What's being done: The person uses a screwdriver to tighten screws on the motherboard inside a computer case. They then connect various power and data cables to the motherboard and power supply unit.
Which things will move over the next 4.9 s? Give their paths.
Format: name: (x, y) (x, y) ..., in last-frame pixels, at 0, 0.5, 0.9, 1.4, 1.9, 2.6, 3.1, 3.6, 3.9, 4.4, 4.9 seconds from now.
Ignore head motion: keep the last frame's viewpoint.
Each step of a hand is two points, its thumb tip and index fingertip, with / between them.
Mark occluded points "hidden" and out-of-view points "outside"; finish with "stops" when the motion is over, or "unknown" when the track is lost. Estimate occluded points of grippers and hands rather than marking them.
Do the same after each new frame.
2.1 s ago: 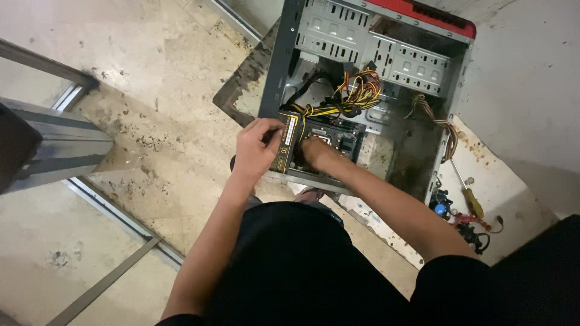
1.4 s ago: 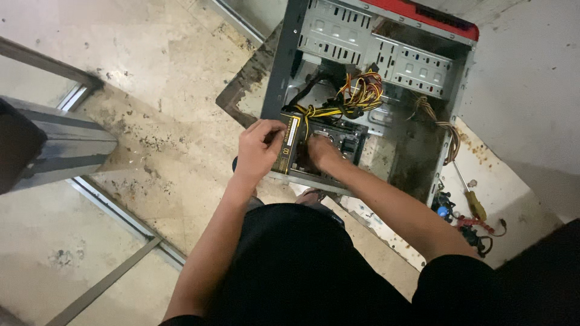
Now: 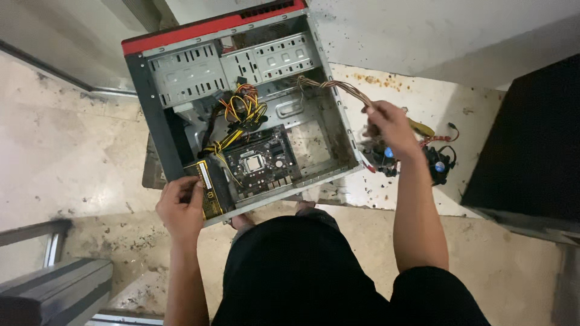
brown twisted cable bundle: (347, 88) (333, 95) (342, 94) (338, 94) (348, 89) (353, 88) (351, 87) stops
left hand: (198, 183)/(196, 179) (193, 181)/(193, 176) (196, 181)/(195, 176) (189, 182)/(189, 179) (194, 181)/(192, 177) (203, 179)/(200, 176) (204, 174)/(202, 173) (200, 174)/(199, 172) (203, 174)/(200, 172) (202, 173)/(199, 168) (207, 170)/(203, 166)
right hand: (368, 112)/(364, 111) (340, 125)/(328, 93) (334, 129)/(339, 99) (337, 125)/(336, 118) (352, 114)/(353, 114) (357, 114)/(360, 116) (353, 113)/(357, 116) (352, 114)/(355, 115) (350, 112)/(354, 114) (346, 114)/(348, 114) (342, 116)/(346, 117)

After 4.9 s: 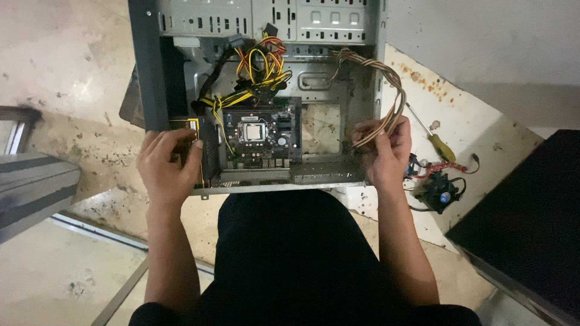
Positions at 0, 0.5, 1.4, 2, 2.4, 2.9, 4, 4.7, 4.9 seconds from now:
brown twisted cable bundle: (396, 86) (380, 96) (346, 102) (332, 115) (315, 113) (309, 116) (313, 114) stops
left hand: (197, 138)/(194, 131) (324, 146)/(330, 120) (317, 141)/(328, 133) (310, 142)/(313, 121) (296, 100)/(294, 86) (294, 97)/(293, 83) (300, 103)/(300, 88) stops
right hand: (378, 125)/(381, 126) (353, 122)/(355, 119) (322, 148)/(320, 144) (362, 154)/(364, 154) (374, 149)/(375, 147) (360, 147)/(361, 148) (357, 143)/(352, 139) (355, 142)/(350, 137) (352, 144)/(349, 138)

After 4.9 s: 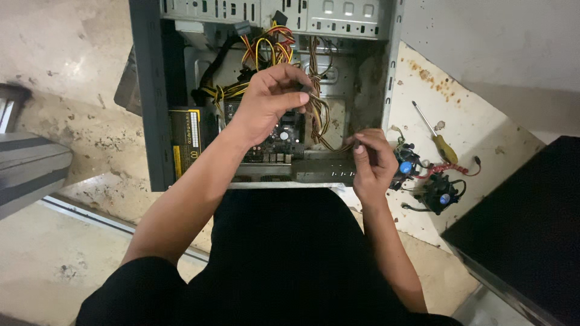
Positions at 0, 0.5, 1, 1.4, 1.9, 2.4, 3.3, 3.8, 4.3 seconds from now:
brown twisted cable bundle: (320, 109) (320, 109) (320, 109) (320, 110) (322, 106) (330, 101) (329, 96) stops
left hand: (309, 97)/(310, 81) (310, 98)/(311, 82) (311, 99)/(312, 83) (311, 99)/(311, 81) (306, 95)/(309, 87) (304, 104)/(305, 99) (297, 99)/(299, 100) stops
right hand: (358, 142)/(356, 136) (357, 143)/(354, 136) (357, 144)/(352, 138) (353, 145)/(350, 139) (327, 157)/(323, 147) (292, 150)/(300, 144) (297, 140)/(306, 147) (294, 147)/(301, 145) (288, 137)/(294, 139)

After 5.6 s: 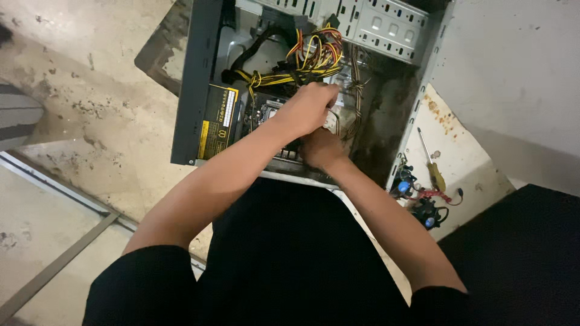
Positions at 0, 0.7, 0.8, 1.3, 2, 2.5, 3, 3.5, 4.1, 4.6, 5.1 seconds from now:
brown twisted cable bundle: (358, 101) (352, 104) (352, 105) (356, 102) (360, 100) (360, 98) (357, 101) (355, 101) (371, 92) (375, 99) (377, 99)
left hand: (325, 105)/(327, 107) (325, 106)/(329, 106) (324, 106)/(329, 105) (323, 105)/(329, 98) (324, 107)/(331, 96) (323, 106)/(329, 100) (323, 107)/(331, 98) (324, 106)/(331, 97) (353, 121)/(364, 100) (353, 114)/(364, 102) (358, 128)/(365, 110)
right hand: (304, 147)/(309, 149) (300, 143)/(300, 145) (300, 142)/(299, 143) (301, 140)/(306, 144) (303, 140)/(306, 150) (304, 140)/(308, 146) (306, 152)/(309, 148) (299, 143)/(306, 148) (351, 132)/(365, 111) (373, 119)/(372, 112) (382, 121)/(376, 121)

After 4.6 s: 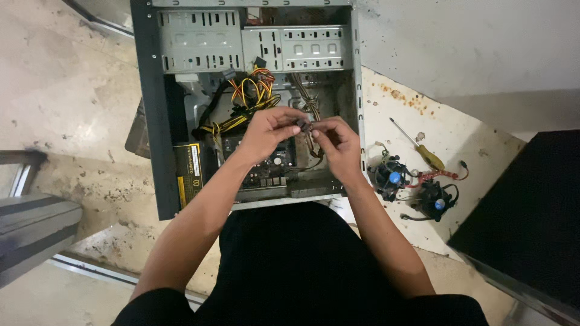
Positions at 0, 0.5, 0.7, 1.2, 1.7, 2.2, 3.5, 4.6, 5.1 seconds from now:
left hand: (302, 129)/(307, 116) (307, 139)/(308, 122) (308, 139)/(307, 125) (311, 141)/(309, 124) (306, 137)/(309, 125) (303, 133)/(310, 122) (299, 131)/(303, 117) (278, 165)/(273, 162) (281, 166)/(275, 161)
right hand: (316, 128)/(314, 122) (326, 127)/(321, 128) (326, 128)/(323, 130) (324, 129)/(321, 132) (325, 126)/(322, 130) (325, 127)/(323, 129) (315, 125)/(315, 122) (330, 128)/(331, 124) (315, 134)/(312, 130)

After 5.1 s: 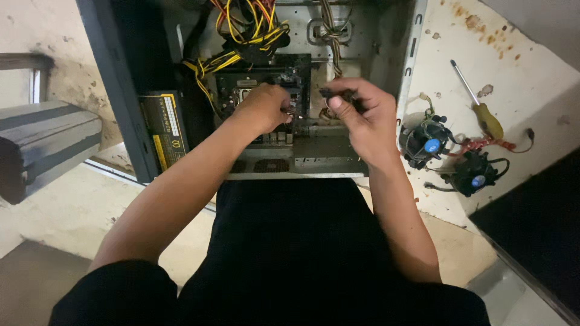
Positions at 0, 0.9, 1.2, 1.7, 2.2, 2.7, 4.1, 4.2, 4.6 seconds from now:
brown twisted cable bundle: (337, 63) (333, 68) (332, 69) (328, 71) (332, 60) (336, 61) stops
left hand: (290, 114)/(284, 106) (291, 116)/(285, 105) (291, 117)/(285, 105) (293, 113)/(283, 103) (288, 109)/(284, 103) (290, 112)/(294, 106) (290, 102)/(292, 99) (289, 101)/(291, 96) (139, 116)/(147, 108)
right hand: (332, 96)/(328, 88) (316, 129)/(325, 117) (313, 134)/(322, 122) (305, 138)/(306, 130) (304, 135)/(305, 133) (304, 145)/(315, 127) (301, 126)/(313, 130) (297, 119)/(308, 127) (309, 132)/(308, 139)

